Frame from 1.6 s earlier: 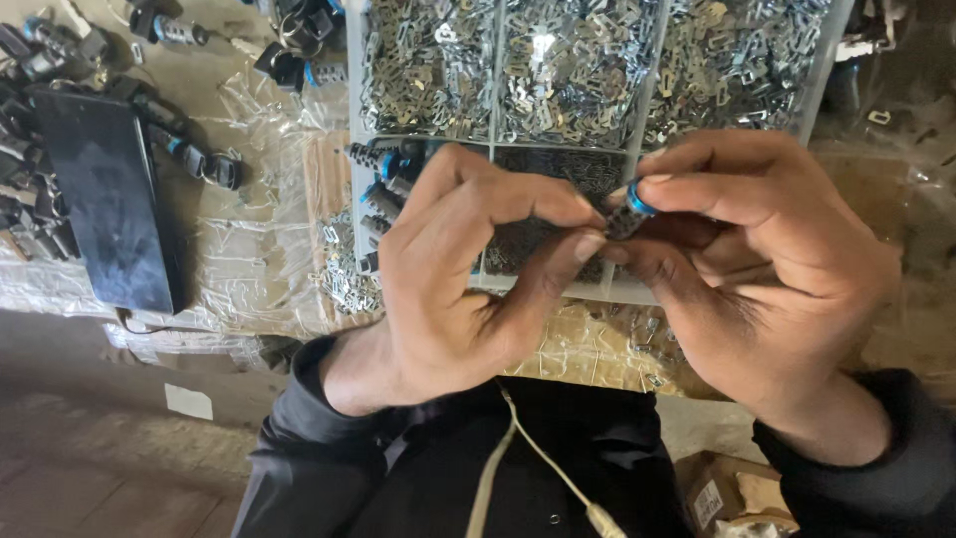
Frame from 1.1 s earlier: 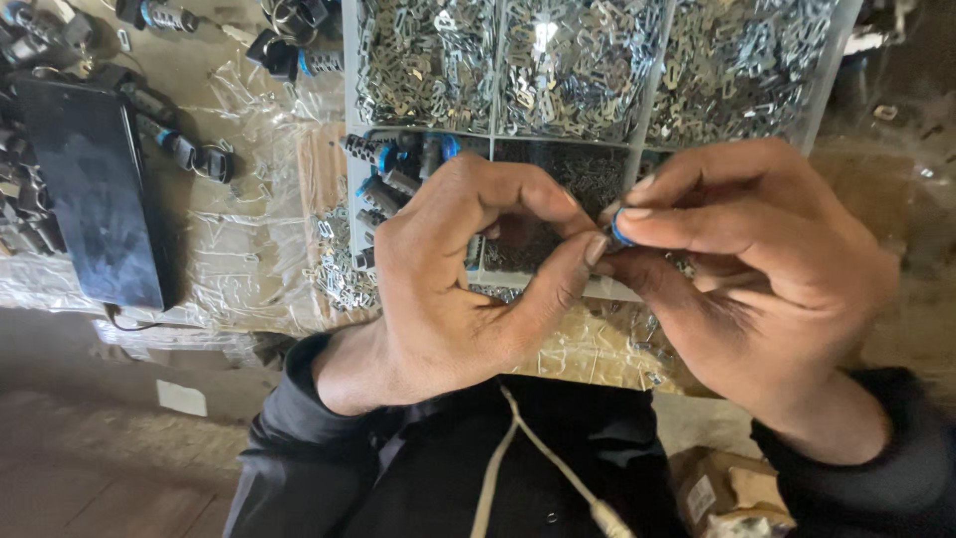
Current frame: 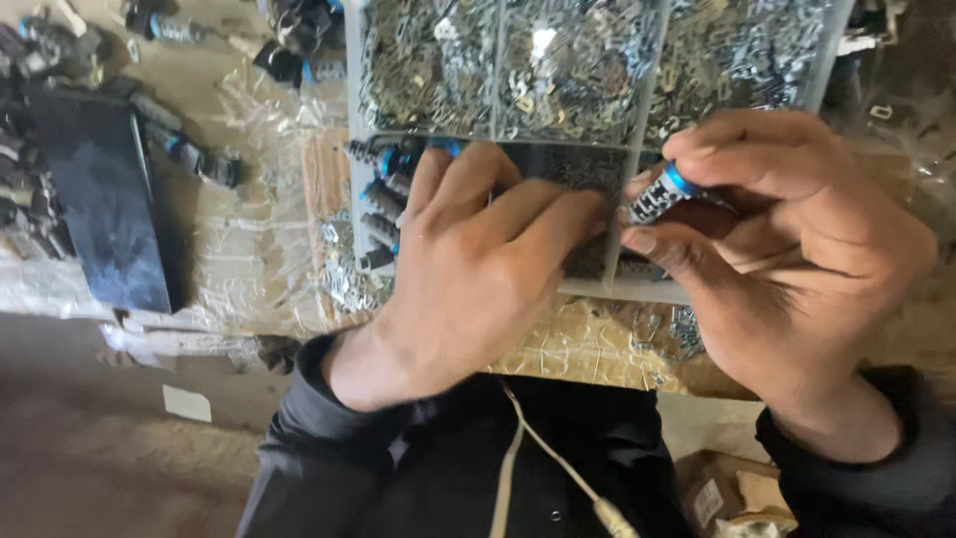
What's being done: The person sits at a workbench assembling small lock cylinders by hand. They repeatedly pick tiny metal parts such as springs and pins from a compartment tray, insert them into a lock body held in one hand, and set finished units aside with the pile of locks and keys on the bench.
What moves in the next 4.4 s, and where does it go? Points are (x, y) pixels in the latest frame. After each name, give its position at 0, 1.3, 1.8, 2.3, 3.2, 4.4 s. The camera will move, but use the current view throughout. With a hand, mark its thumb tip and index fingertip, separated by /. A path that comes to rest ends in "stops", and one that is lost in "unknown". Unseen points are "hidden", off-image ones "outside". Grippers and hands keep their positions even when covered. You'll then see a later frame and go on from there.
grey lock cylinder with blue cap: (659, 196) (649, 203) (645, 235) (658, 197) (665, 472) (632, 437)
left hand: (572, 225)/(586, 191) (587, 220)/(591, 187) (595, 249)/(569, 229) (576, 217)/(574, 186) (825, 278)/(809, 268) (756, 143)/(783, 156)
right hand: (647, 216)/(687, 153) (641, 220)/(671, 158) (631, 237)/(669, 202) (643, 211)/(674, 157) (667, 489)/(682, 465) (629, 447)/(650, 429)

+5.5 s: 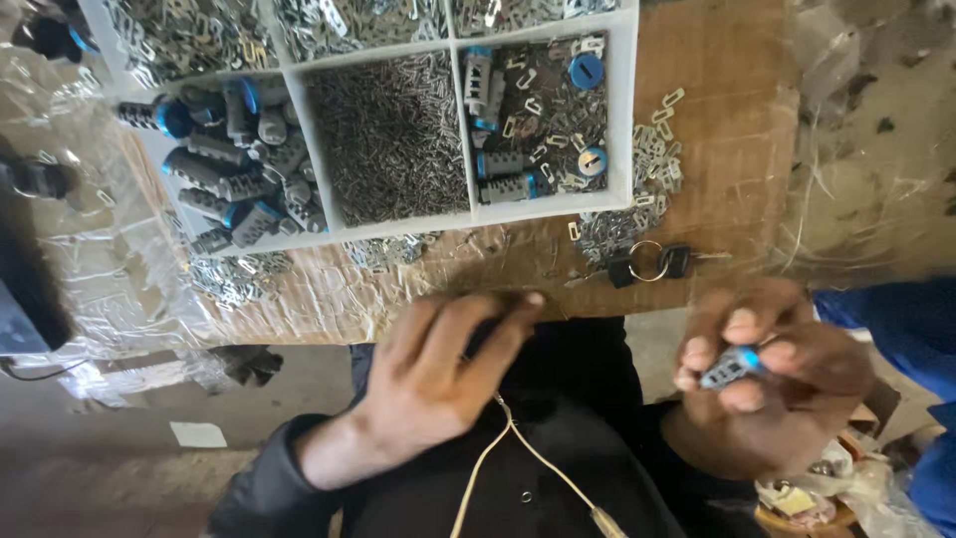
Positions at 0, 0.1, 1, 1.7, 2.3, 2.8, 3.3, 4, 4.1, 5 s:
grey lock cylinder with blue cap: (729, 368) (701, 364) (542, 384) (561, 373) (582, 380) (548, 363) (471, 385) (475, 382) (473, 397) (516, 363)
left hand: (521, 325)/(539, 296) (518, 325)/(533, 279) (480, 335)/(458, 268) (543, 381)/(543, 367) (504, 333)/(511, 300) (524, 385)/(524, 375) (382, 352)/(388, 317) (411, 329)/(355, 268) (406, 338)/(355, 274) (488, 402)/(485, 383)
right hand: (729, 394)/(771, 348) (708, 396)/(746, 348) (536, 404)/(549, 365) (559, 397)/(565, 347) (575, 405)/(593, 358) (542, 385)/(554, 344) (479, 413)/(473, 362) (474, 405)/(474, 362) (471, 416)/(468, 371) (520, 385)/(520, 338)

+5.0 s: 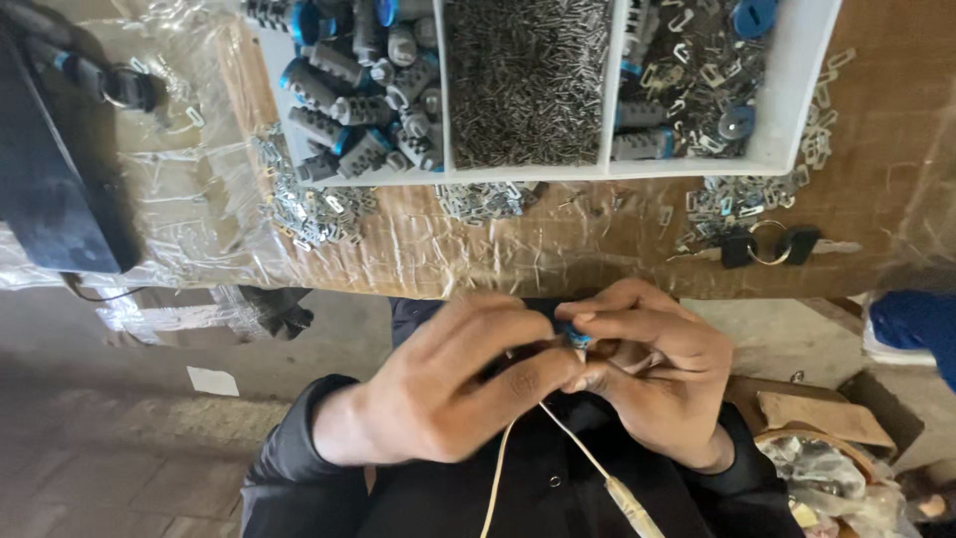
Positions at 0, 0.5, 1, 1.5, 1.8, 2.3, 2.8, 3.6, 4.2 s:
grey lock cylinder with blue cap: (577, 342) (499, 370) (533, 347) (586, 357) (604, 355) (573, 342) (577, 333) (579, 365) (566, 336)
left hand: (556, 377)/(560, 357) (478, 399)/(499, 399) (508, 339)/(494, 282) (490, 303)/(487, 254) (476, 313)/(496, 276) (436, 303)/(427, 300) (442, 297)/(446, 299) (476, 309)/(495, 281) (547, 373)/(544, 359)
right hand: (578, 364)/(585, 317) (515, 419)/(493, 363) (533, 363)/(534, 314) (582, 378)/(591, 331) (606, 368)/(615, 323) (565, 362)/(578, 309) (572, 357)/(587, 309) (579, 401)/(588, 350) (576, 358)/(581, 308)

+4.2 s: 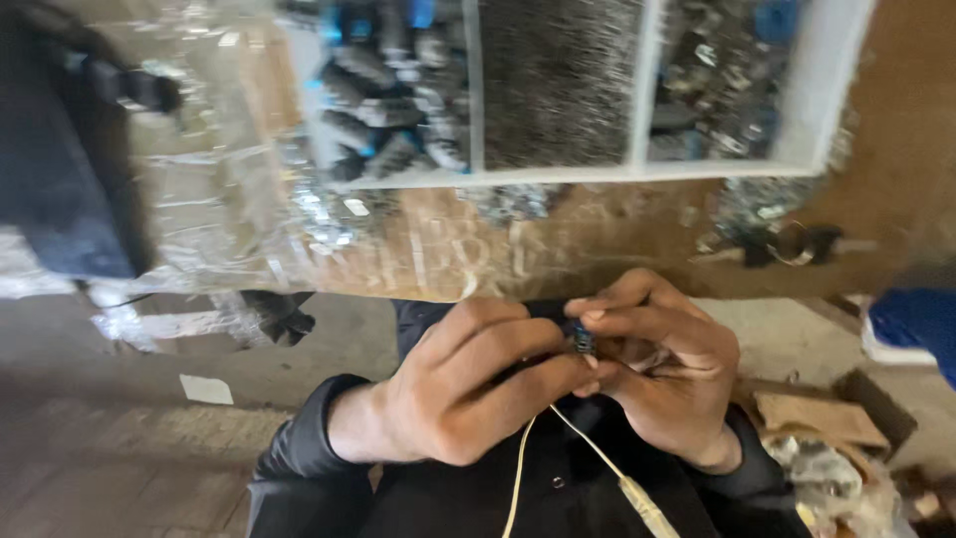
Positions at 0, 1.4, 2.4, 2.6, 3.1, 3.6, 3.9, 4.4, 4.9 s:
grey lock cylinder with blue cap: (580, 338) (572, 336) (733, 328) (543, 338) (556, 329) hidden hidden hidden hidden
pair of black-headed keys on a ring: (787, 244) (787, 244) (549, 341) (474, 367) (509, 356) hidden hidden hidden hidden
grey lock cylinder with blue cap: hidden hidden hidden hidden hidden hidden hidden (765, 60) (669, 63)
left hand: (565, 375)/(564, 361) (548, 352)/(550, 351) (593, 345)/(589, 320) (501, 367)/(494, 349) (547, 345)/(534, 325) unknown
right hand: (590, 359)/(595, 309) (569, 372)/(580, 316) (729, 336)/(730, 304) (568, 341)/(578, 322) (567, 329)/(584, 318) (659, 176)/(675, 133) (674, 87)/(656, 67) (735, 83)/(727, 30) (692, 49)/(690, 10)

